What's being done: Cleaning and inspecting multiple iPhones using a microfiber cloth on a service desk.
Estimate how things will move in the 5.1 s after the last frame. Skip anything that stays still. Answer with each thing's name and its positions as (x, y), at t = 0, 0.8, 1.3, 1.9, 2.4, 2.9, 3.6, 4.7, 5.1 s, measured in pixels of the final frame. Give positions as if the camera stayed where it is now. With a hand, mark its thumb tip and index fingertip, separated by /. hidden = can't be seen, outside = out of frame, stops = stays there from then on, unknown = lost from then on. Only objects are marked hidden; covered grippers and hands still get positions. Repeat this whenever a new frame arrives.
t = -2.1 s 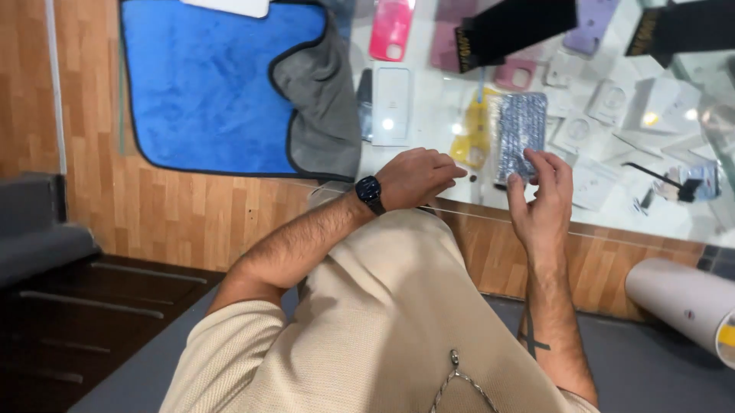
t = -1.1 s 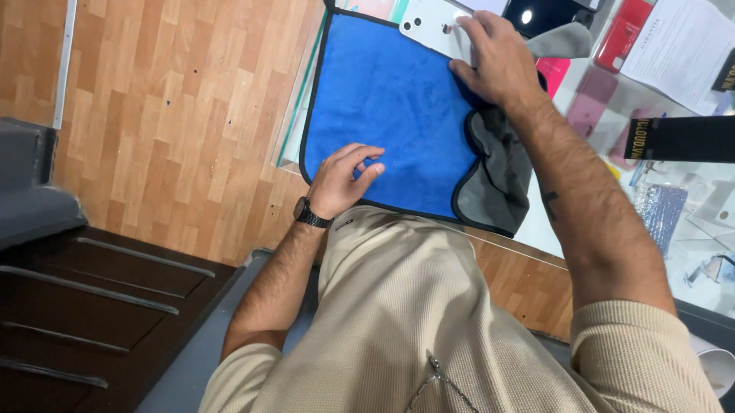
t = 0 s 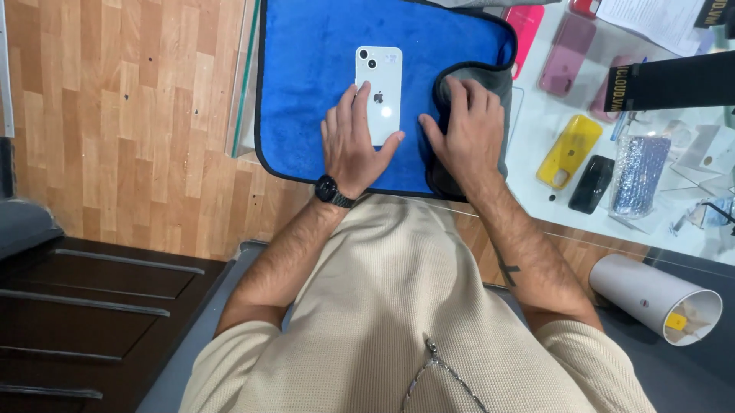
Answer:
white iPhone: (378, 96) (389, 96) (388, 94) (375, 101) (373, 105) (368, 117) (362, 118) (379, 96) (392, 91)
blue and gray microfiber cloth: (385, 101) (376, 101) (377, 97) (374, 86) (375, 91) (373, 91) (370, 94) (372, 98) (367, 90)
left hand: (401, 133)/(368, 84) (370, 130)/(361, 92) (368, 128)/(356, 104) (369, 122)/(351, 109) (369, 133)/(353, 108) (368, 142)/(353, 119) (361, 138)/(346, 113) (367, 141)/(354, 115) (373, 131)/(355, 110)
right hand: (426, 115)/(448, 81) (397, 114)/(396, 85) (399, 113)/(397, 82) (387, 102)/(385, 68) (381, 96)/(382, 63) (371, 136)/(358, 106) (353, 131)/(347, 92) (374, 151)/(366, 123) (434, 102)/(436, 72)

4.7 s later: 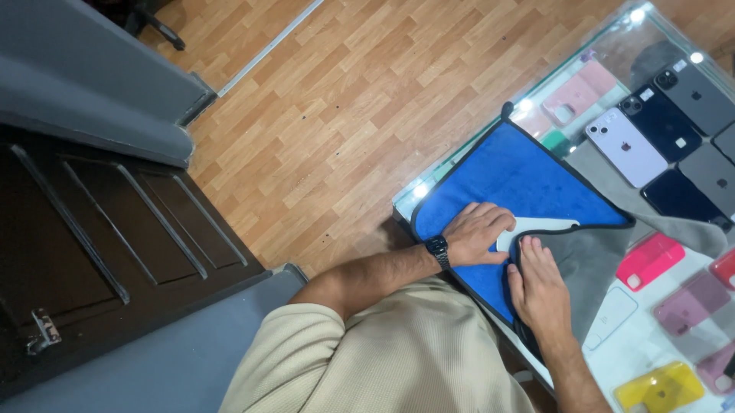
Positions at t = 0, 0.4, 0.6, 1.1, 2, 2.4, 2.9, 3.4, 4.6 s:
white iPhone: (526, 229) (545, 231) (546, 235) (544, 231) (526, 231) (509, 233) (537, 232) (530, 226) (514, 226)
blue and gray microfiber cloth: (517, 227) (525, 218) (531, 221) (532, 221) (534, 223) (532, 222) (535, 227) (532, 226) (533, 221)
left hand: (504, 253)/(510, 230) (512, 249)/(511, 227) (512, 249)/(512, 227) (512, 249)/(512, 229) (510, 248)/(511, 231) (505, 251)/(510, 228) (507, 252)/(509, 230) (502, 269)/(495, 237) (492, 249)/(519, 206)
right hand: (511, 263)/(518, 241) (578, 260)/(592, 241) (602, 264)/(610, 245) (533, 265)/(546, 242) (539, 234)/(554, 213) (514, 249)/(521, 226) (529, 267)/(539, 245) (592, 273)/(603, 255) (510, 256)/(520, 233)

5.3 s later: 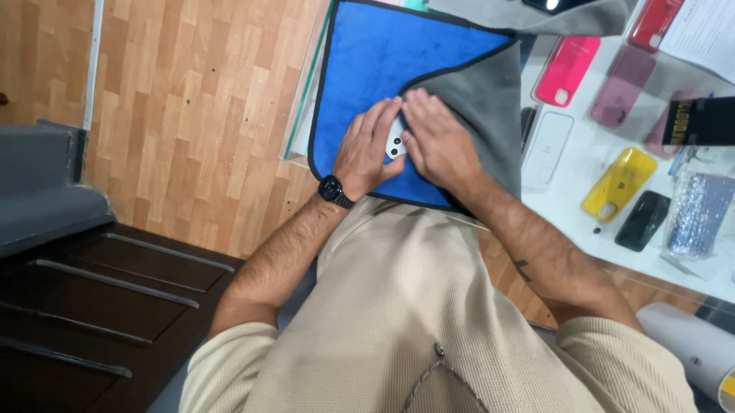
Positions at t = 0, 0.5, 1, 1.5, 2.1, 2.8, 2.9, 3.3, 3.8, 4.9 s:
white iPhone: (396, 138) (424, 120) (443, 118) (425, 92) (408, 95) (382, 114) (386, 84) (386, 86) (385, 88) (415, 88)
left hand: (399, 152)/(399, 100) (400, 155)/(399, 111) (402, 130)/(391, 88) (396, 127)/(387, 67) (396, 128)/(389, 71) (388, 123)/(375, 61) (391, 130)/(375, 63) (392, 133)/(372, 62) (385, 129)/(382, 73) (392, 128)/(382, 83)
right hand: (401, 133)/(402, 102) (477, 127)/(481, 100) (536, 107)/(516, 131) (490, 108)/(482, 121) (436, 96)/(437, 66) (382, 117)/(376, 89) (390, 133)/(381, 107) (385, 129)/(373, 100) (403, 133)/(387, 105) (461, 106)/(457, 72)

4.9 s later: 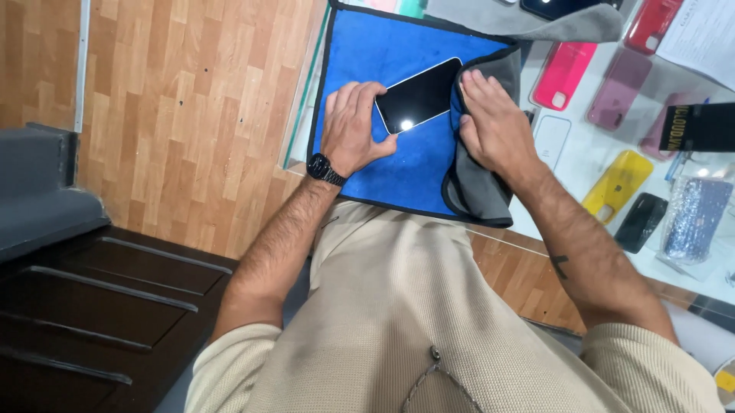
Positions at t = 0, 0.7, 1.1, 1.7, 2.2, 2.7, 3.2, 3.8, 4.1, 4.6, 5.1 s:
white iPhone: (418, 98) (405, 101) (416, 96) (388, 107) (422, 95) (426, 97) (411, 121) (399, 148) (403, 131) (426, 115) (436, 112)
blue and gray microfiber cloth: (413, 115) (414, 114) (414, 118) (419, 119) (423, 118) (427, 120) (429, 113) stops
left hand: (394, 137)/(384, 93) (393, 138)/(382, 88) (394, 139)/(383, 90) (396, 137)/(387, 92) (395, 136)/(383, 97) (404, 139)/(390, 81) (401, 148)/(360, 104) (384, 157)/(364, 142) (372, 133)/(361, 129) (388, 130)/(368, 107) (510, 181)/(502, 170)
right hand: (464, 116)/(460, 81) (434, 100)/(436, 63) (449, 131)/(443, 99) (404, 124)/(402, 93) (482, 84)/(488, 51) (486, 85)/(491, 64) (412, 162)/(420, 130) (401, 156)/(399, 129) (411, 140)/(406, 105) (438, 152)/(456, 107) (530, 289)/(518, 290)

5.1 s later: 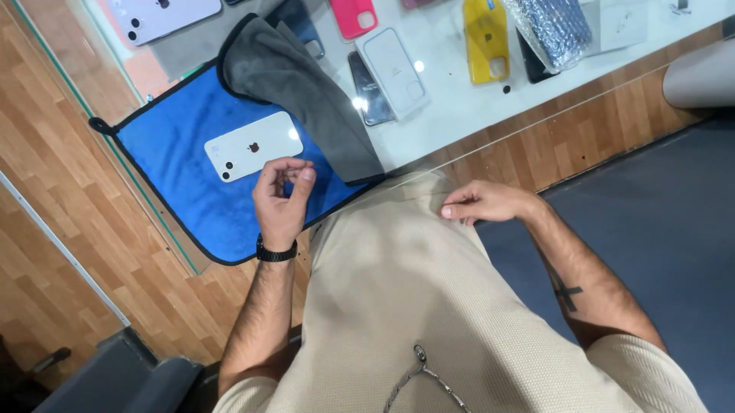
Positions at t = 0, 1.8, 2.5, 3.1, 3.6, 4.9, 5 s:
white iPhone: (254, 147) (254, 147) (254, 147) (254, 147) (254, 147) (286, 109) (287, 113)
clear bubble wrap sleeve: hidden hidden (473, 200) (322, 216) (218, 252) (238, 221) (237, 222)
left hand: (312, 168)/(303, 163) (439, 203)/(417, 201) (462, 235)/(435, 182) (308, 253)/(302, 245) (200, 282)/(201, 279) (265, 199)/(271, 199) (264, 202)/(271, 201)
right hand: (443, 213)/(443, 217) outside (502, 184)/(486, 165) (324, 179)/(310, 156) (242, 212)/(219, 197) (273, 138)/(247, 108) (276, 143)/(252, 107)

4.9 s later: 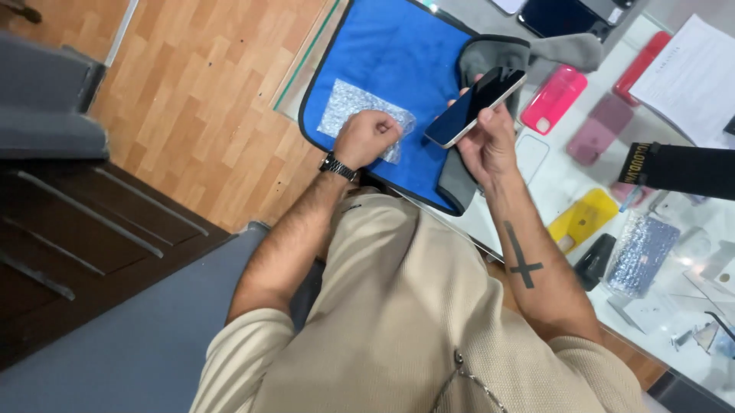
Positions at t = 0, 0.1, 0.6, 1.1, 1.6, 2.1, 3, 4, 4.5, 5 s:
white iPhone: (474, 108) (469, 110) (445, 117) (436, 132) (440, 141) (525, 313) (456, 162) (448, 156) (417, 110) (407, 106)
clear bubble wrap sleeve: (365, 118) (366, 119) (363, 114) (365, 122) (378, 120) (437, 180) (430, 125) (443, 133) (421, 106) (407, 103)
left hand: (399, 131)/(397, 136) (397, 132)/(398, 136) (394, 131)/(388, 137) (405, 120)/(393, 132) (421, 122)/(411, 134) (451, 255)/(432, 261) (454, 133)/(451, 149) (465, 134)/(457, 147) (461, 126)/(440, 136) (447, 123)/(432, 131)
right hand: (480, 113)/(479, 80) (473, 117)/(479, 83) (435, 140)/(472, 93) (421, 159)/(459, 110) (414, 170)/(456, 116) (491, 308)/(624, 216) (435, 187)/(488, 115) (462, 156)/(463, 126) (448, 145)/(451, 119) (444, 144)/(446, 129)

